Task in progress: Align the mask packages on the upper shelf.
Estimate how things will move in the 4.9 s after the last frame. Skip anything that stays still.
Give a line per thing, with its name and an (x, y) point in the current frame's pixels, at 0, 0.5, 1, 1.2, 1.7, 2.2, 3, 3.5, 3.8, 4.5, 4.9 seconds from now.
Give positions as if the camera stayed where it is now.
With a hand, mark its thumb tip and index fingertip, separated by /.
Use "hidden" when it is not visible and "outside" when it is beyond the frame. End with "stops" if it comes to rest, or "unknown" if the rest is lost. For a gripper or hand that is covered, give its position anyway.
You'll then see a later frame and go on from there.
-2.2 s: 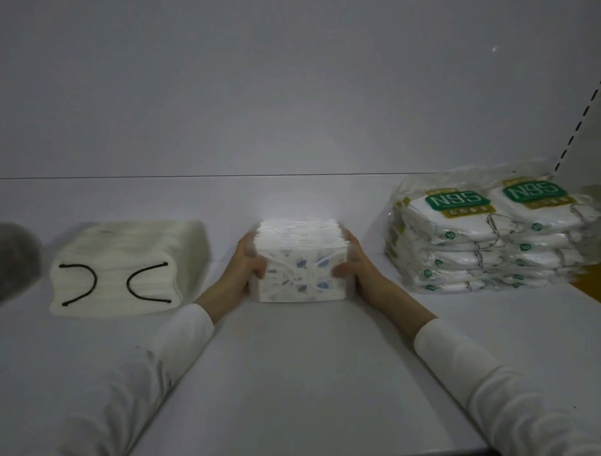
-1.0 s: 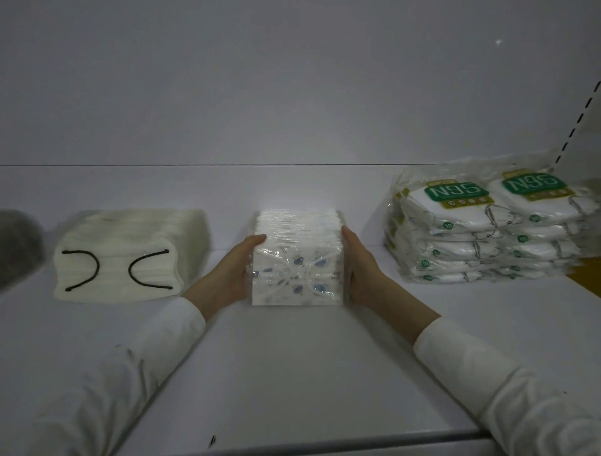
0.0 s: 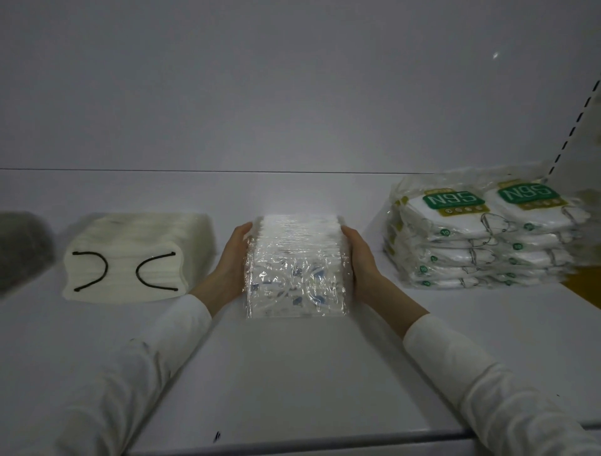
stack of N95 mask packs: (448, 235) (448, 235) (448, 235) (448, 235) (448, 235) (448, 235) (448, 235) (448, 234) (444, 234) (423, 237) (426, 221)
left hand: (258, 225)/(277, 238) (248, 219)/(272, 228) (247, 228)/(271, 241) (252, 225)/(278, 239) (257, 225)/(262, 210) (351, 249)/(356, 249) (530, 220)/(522, 220) (444, 207)/(402, 219) (443, 218)/(429, 232) (422, 214)/(414, 235) (430, 215)/(403, 207)
right hand: (334, 223)/(323, 236) (335, 219)/(320, 230) (336, 223)/(321, 235) (332, 231)/(321, 237) (333, 225)/(337, 198) (397, 242)/(392, 221) (585, 226)/(566, 210) (518, 202)/(534, 230) (501, 197)/(510, 231) (460, 202)/(449, 230) (470, 222)/(439, 218)

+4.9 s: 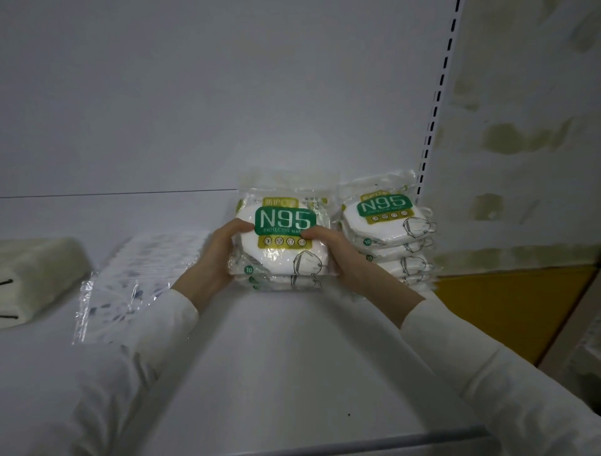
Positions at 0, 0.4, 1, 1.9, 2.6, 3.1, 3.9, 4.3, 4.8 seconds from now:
stack of N95 mask packs: (284, 235) (290, 267) (292, 268) (293, 277) stops
left hand: (257, 231)/(260, 222) (261, 286)/(275, 251) (279, 256)/(281, 247) (266, 254)/(282, 262) (250, 244)/(245, 214) (301, 207)/(311, 202) (387, 198)/(366, 213) (384, 222)/(362, 244) (374, 213)/(364, 230)
right hand: (296, 236)/(298, 231) (300, 289)/(310, 248) (307, 247)/(301, 255) (312, 254)/(319, 243) (325, 250)/(325, 233) (385, 214)/(383, 189) (447, 201)/(448, 222) (410, 203)/(411, 212) (411, 220)/(406, 238)

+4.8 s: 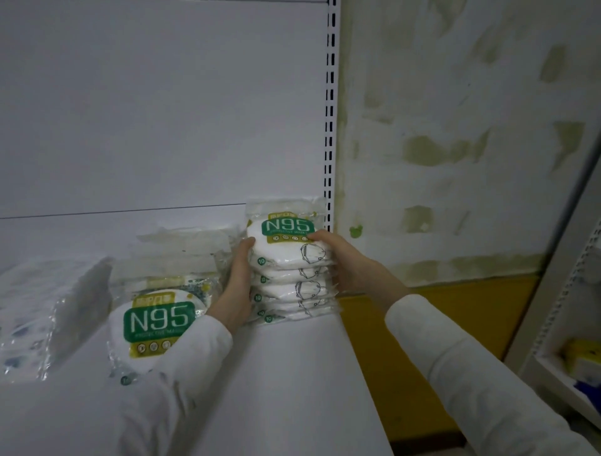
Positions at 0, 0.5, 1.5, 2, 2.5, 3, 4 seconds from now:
stack of N95 mask packs: (167, 306) (167, 306) (167, 306) (167, 306) (167, 306) (180, 308) (172, 311)
stack of N95 mask packs: (290, 261) (302, 254) (288, 291) (287, 297) (289, 294) (288, 294) (282, 290)
left hand: (259, 234)/(266, 250) (269, 259)/(267, 248) (271, 270)/(242, 256) (262, 286)/(259, 271) (113, 268)/(132, 278) (145, 262)/(175, 272) (192, 331)/(134, 265)
right hand: (306, 239)/(309, 257) (323, 261)/(312, 255) (299, 278)/(294, 287) (292, 276)/(297, 274) (329, 254)/(304, 263) (321, 250)/(302, 257) (269, 319)/(308, 272)

